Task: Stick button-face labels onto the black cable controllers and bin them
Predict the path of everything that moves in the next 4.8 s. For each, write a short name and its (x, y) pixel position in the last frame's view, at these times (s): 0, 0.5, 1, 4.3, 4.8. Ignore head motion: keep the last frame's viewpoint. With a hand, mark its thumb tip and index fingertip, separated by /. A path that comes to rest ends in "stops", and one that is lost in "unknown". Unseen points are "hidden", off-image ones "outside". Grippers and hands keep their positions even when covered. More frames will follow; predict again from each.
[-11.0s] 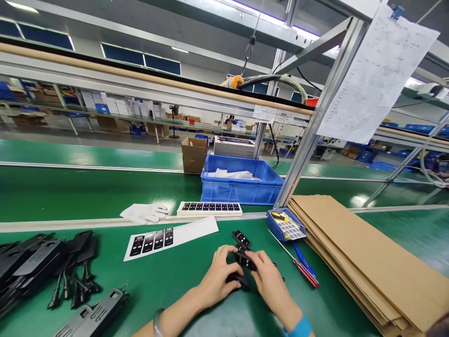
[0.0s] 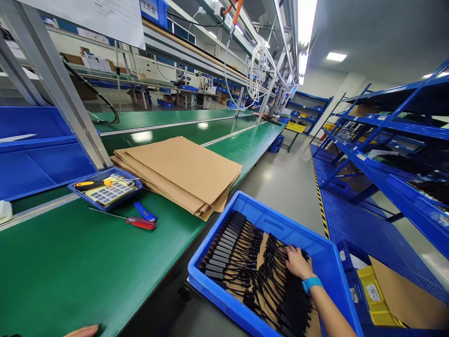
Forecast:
right hand: (286, 259)/(285, 250) (242, 276)/(241, 262) (201, 243)/(203, 234) unknown

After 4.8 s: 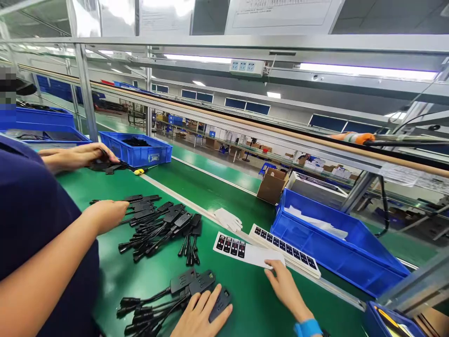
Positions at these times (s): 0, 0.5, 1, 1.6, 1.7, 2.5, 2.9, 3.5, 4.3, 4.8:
white label backing sheet: (248, 253) (250, 259) (269, 269) (272, 248) stops
black button-face label: (242, 250) (242, 255) (268, 269) (298, 291) (293, 297) (292, 328) (289, 313) (280, 332) outside outside
black cable controller: hidden hidden hidden (220, 283) (222, 279) (271, 316) outside (279, 334) outside outside
right hand: (267, 268)/(263, 263) (248, 245)/(246, 251) (269, 259)/(268, 264) (315, 297)/(311, 297) (311, 300)/(307, 300) (303, 310)/(302, 318) (303, 307)/(300, 310) (290, 315)/(292, 324) (288, 315)/(291, 327) (286, 316)/(290, 327)

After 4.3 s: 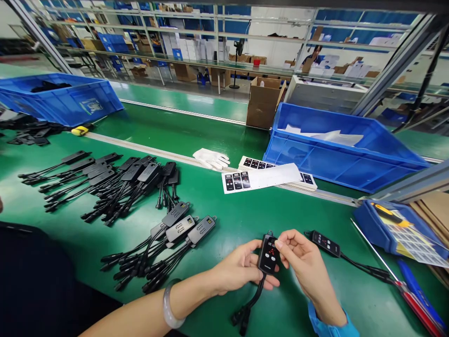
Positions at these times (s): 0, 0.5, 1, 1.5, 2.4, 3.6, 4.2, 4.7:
white label backing sheet: (261, 178) (261, 178) (261, 178) (261, 178) (261, 178) (264, 183) (270, 198) (266, 199)
black button-face label: (269, 255) (269, 255) (270, 255) (266, 251) (262, 236) hidden hidden hidden
black cable controller: (268, 255) (269, 255) (269, 256) (266, 251) (262, 237) (339, 238) stops
black button-face label: (246, 180) (246, 180) (246, 180) (246, 180) (246, 180) (246, 180) (249, 195) (265, 186)
left hand: (270, 281)/(275, 252) (273, 276)/(275, 252) (276, 275)/(276, 252) (266, 254)/(270, 248) (258, 237)/(263, 227) (231, 208)/(237, 202) (228, 211)/(237, 209) (225, 205)/(232, 200)
right hand: (275, 240)/(279, 246) (274, 241)/(278, 246) (273, 241)/(278, 246) (265, 244)/(266, 231) (266, 249)/(266, 222) (267, 188)/(263, 186) (254, 186)/(254, 187) (277, 185)/(276, 186)

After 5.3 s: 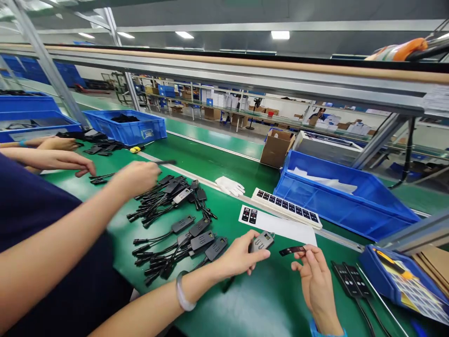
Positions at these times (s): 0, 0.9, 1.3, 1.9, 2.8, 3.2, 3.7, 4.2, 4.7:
black button-face label: (291, 251) (280, 253) (280, 254) (281, 256) (271, 251) (285, 247) hidden hidden hidden
black cable controller: (261, 243) (278, 270) (278, 271) (279, 272) (270, 264) (284, 254) (338, 277) stops
black button-face label: (253, 216) (253, 216) (253, 216) (253, 216) (253, 216) (253, 216) (253, 216) (281, 229) (293, 254)
left hand: (269, 253)/(261, 245) (283, 287)/(279, 265) (282, 280)/(279, 267) (283, 285)/(279, 269) (273, 259)/(269, 259) (272, 254)/(274, 247) (240, 240)/(246, 223) (235, 238)/(232, 226) (228, 243)/(228, 242)
right hand: (307, 250)/(304, 249) (284, 259)/(284, 261) (284, 258)/(285, 261) (284, 259)/(287, 260) (273, 264)/(271, 247) (287, 265)/(288, 247) (263, 216)/(259, 211) (294, 229)/(292, 230) (305, 257)/(306, 256)

